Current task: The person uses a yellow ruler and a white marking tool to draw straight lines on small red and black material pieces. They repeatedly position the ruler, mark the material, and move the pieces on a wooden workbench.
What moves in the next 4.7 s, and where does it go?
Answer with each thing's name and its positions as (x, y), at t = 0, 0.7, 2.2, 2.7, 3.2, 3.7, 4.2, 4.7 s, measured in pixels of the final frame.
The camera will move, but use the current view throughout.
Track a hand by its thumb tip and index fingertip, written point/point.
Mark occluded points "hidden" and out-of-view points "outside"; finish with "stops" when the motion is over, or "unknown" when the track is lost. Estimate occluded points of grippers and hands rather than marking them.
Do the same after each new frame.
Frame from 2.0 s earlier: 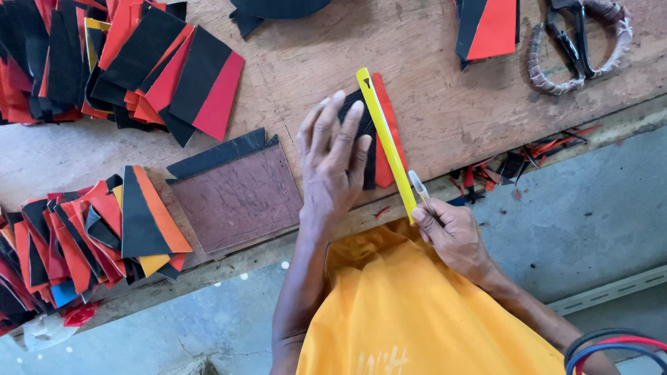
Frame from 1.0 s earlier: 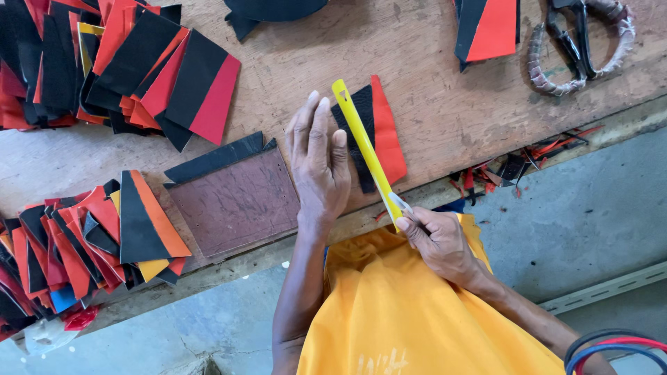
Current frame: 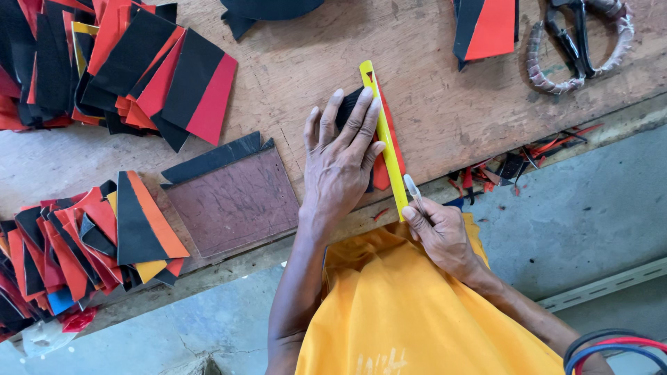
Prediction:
white marking pen: (418, 198) (430, 196) (434, 197) (434, 196) (510, 178) (444, 110) (441, 117) (433, 130)
left hand: (383, 143)/(376, 102) (387, 155)/(376, 100) (392, 161)/(376, 101) (395, 166)/(373, 100) (393, 168)/(372, 99) (386, 174)/(370, 103) (385, 169)/(367, 99) (388, 165)/(367, 99)
right hand: (405, 210)/(408, 221) (415, 216)/(411, 219) (416, 212)/(412, 220) (417, 211)/(413, 221) (463, 191)/(444, 189) (398, 102)/(401, 95) (404, 148)/(411, 141) (402, 159)/(406, 152)

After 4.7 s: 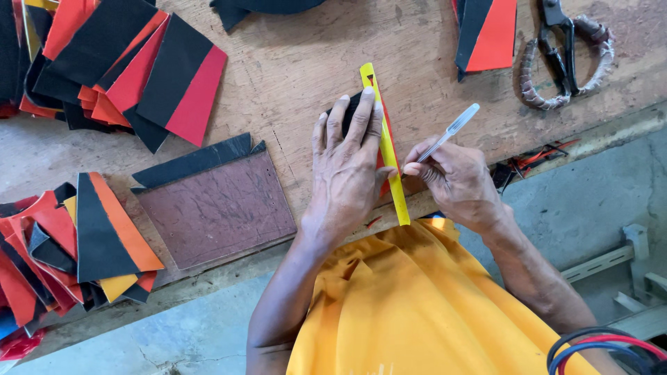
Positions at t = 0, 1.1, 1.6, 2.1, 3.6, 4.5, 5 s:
yellow ruler: (386, 144) (387, 152) (386, 150) (385, 148) (382, 142) (388, 137) (492, 62)
white marking pen: (441, 140) (442, 53) (449, 152) (463, 210) (411, 47) (426, 204) (519, 146)
red and black tapered leather piece: (368, 140) (369, 147) (369, 145) (366, 144) (364, 140) (377, 147) (400, 151)
left hand: (391, 172)/(376, 103) (387, 178)/(378, 108) (387, 177)/(377, 108) (390, 175)/(375, 104) (390, 173)/(373, 100) (376, 147)/(341, 96) (375, 139)/(363, 129)
right hand: (407, 166)/(411, 159) (391, 76)/(399, 74) (405, 138)/(411, 133) (416, 193)/(424, 189) (384, 90)/(393, 86) (411, 211)/(418, 210) (492, 146)/(481, 157)

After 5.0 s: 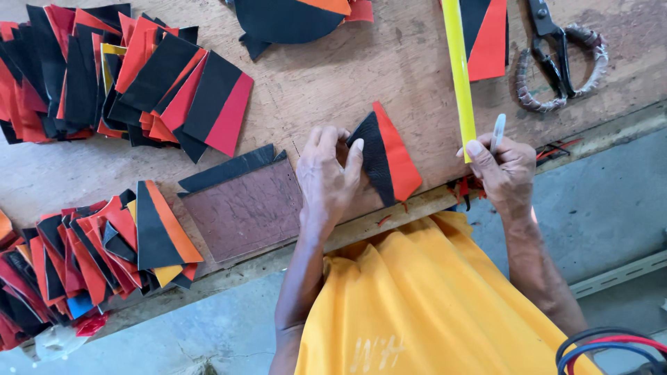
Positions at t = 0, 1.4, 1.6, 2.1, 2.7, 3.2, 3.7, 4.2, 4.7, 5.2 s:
yellow ruler: (459, 71) (452, 65) (451, 66) (477, 61) (468, 71) (455, 73) (452, 63) (476, 46) (407, 125) (413, 124)
white marking pen: (495, 143) (488, 142) (485, 141) (511, 140) (501, 153) (485, 144) (484, 135) (491, 117) (440, 179) (445, 169)
red and black tapered leather piece: (384, 154) (363, 152) (362, 159) (371, 151) (440, 32) stops
orange and black rounded leather piece: (291, 12) (291, 12) (291, 12) (291, 12) (291, 12) (313, 42) (321, 53) (353, 147) (347, 133) (347, 133)
left hand: (359, 144)/(347, 136) (376, 143)/(363, 131) (364, 138)/(357, 130) (363, 141)/(358, 120) (366, 39)/outside (324, 25)/outside (328, 60)/(314, 41) (321, 110)/(318, 91) (298, 115)/(276, 83) (316, 129)/(298, 100)
right hand: (470, 145)/(463, 156) (465, 144)/(457, 150) (463, 145)/(456, 152) (484, 146)/(471, 151) (473, 157)/(463, 162) (461, 157)/(452, 160) (459, 149)/(449, 151) (463, 141)/(452, 140) (426, 195)/(417, 202) (430, 188)/(421, 196)

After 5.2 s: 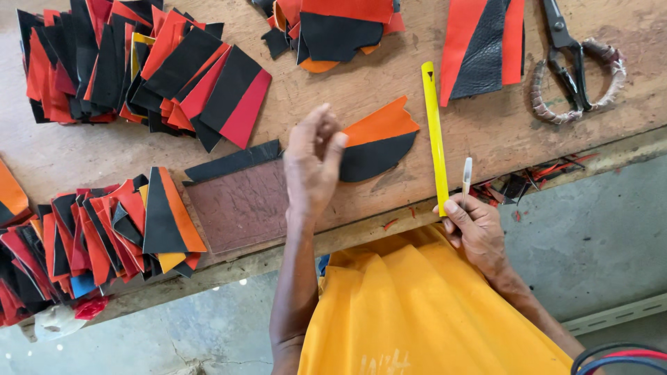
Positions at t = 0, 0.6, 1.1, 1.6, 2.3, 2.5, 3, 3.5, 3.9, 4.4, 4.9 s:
yellow ruler: (436, 140) (439, 139) (430, 141) (393, 160) (395, 158) (387, 160) (392, 154) stops
white marking pen: (466, 186) (470, 185) (461, 193) (421, 203) (428, 204) (424, 204) (424, 199) (438, 198) (438, 199) (439, 200) (502, 206)
left hand: (340, 137)/(325, 108) (357, 152)/(344, 143) (359, 152)/(349, 155) (359, 155)/(349, 158) (356, 151)/(346, 150) (362, 153)/(355, 131) (382, 161)/(378, 123) (343, 150)/(378, 123) (339, 142)/(376, 124) (343, 143)/(379, 123) (369, 157)/(377, 127)
right hand: (449, 205)/(439, 212) (455, 204)/(444, 211) (446, 209)/(439, 220) (416, 221)/(413, 232) (416, 220)/(415, 231) (415, 220)/(414, 231) (415, 215)/(413, 225) (428, 215)/(420, 224) (427, 217)/(421, 225) (427, 220)/(420, 226) (466, 207)/(449, 208)

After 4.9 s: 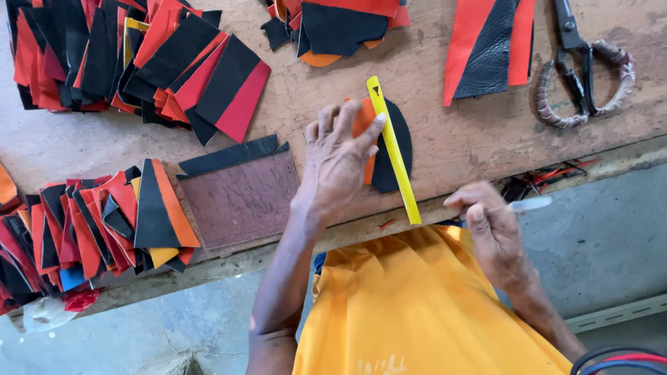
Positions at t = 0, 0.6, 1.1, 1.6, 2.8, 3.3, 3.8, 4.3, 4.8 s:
yellow ruler: (394, 150) (382, 147) (381, 140) (382, 139) (382, 141) (382, 140) (380, 142) (389, 145) (477, 74)
white marking pen: (505, 208) (443, 140) (439, 132) (408, 81) (436, 131) (411, 84) (412, 33) (422, 197) (496, 124)
left hand: (372, 152)/(382, 121) (388, 169)/(368, 110) (387, 166)/(367, 108) (388, 167)/(370, 109) (388, 168)/(369, 109) (388, 168)/(369, 109) (384, 170)/(367, 111) (338, 120)/(330, 84) (349, 126)/(314, 92)
right hand: (470, 208)/(451, 208) (411, 160)/(415, 154) (409, 159)/(413, 150) (393, 112)/(397, 110) (410, 153)/(412, 146) (394, 112)/(398, 111) (380, 55)/(385, 56) (411, 215)/(415, 212) (474, 145)/(472, 152)

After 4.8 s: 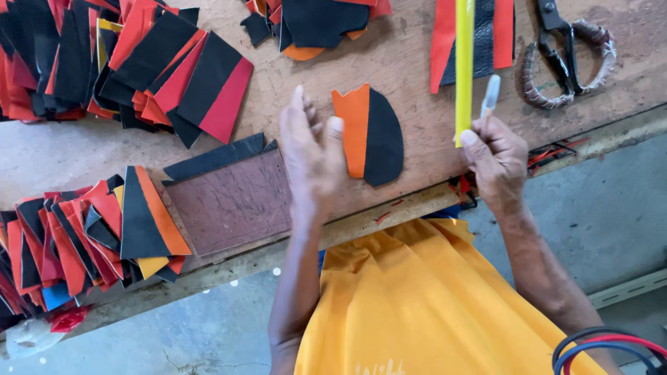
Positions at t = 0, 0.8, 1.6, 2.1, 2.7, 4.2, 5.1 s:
yellow ruler: (464, 60) (469, 85) (383, 158) (381, 151) (384, 151) (390, 148) (385, 145)
white marking pen: (486, 109) (495, 139) (409, 206) (415, 202) (421, 201) (423, 197) (429, 111)
orange and black rounded leather piece: (368, 134) (358, 140) (358, 139) (359, 137) (353, 138) (352, 138) (345, 143)
left hand: (338, 121)/(300, 88) (361, 177)/(348, 99) (376, 143)/(371, 111) (353, 133)/(353, 106) (362, 147)/(373, 116) (390, 148)/(372, 113) (387, 152)/(367, 108)
right hand: (465, 133)/(463, 140) (469, 164)/(463, 168) (404, 224)/(402, 229) (403, 219)/(398, 224) (408, 218)/(403, 222) (424, 211)/(423, 214) (390, 104)/(392, 100)

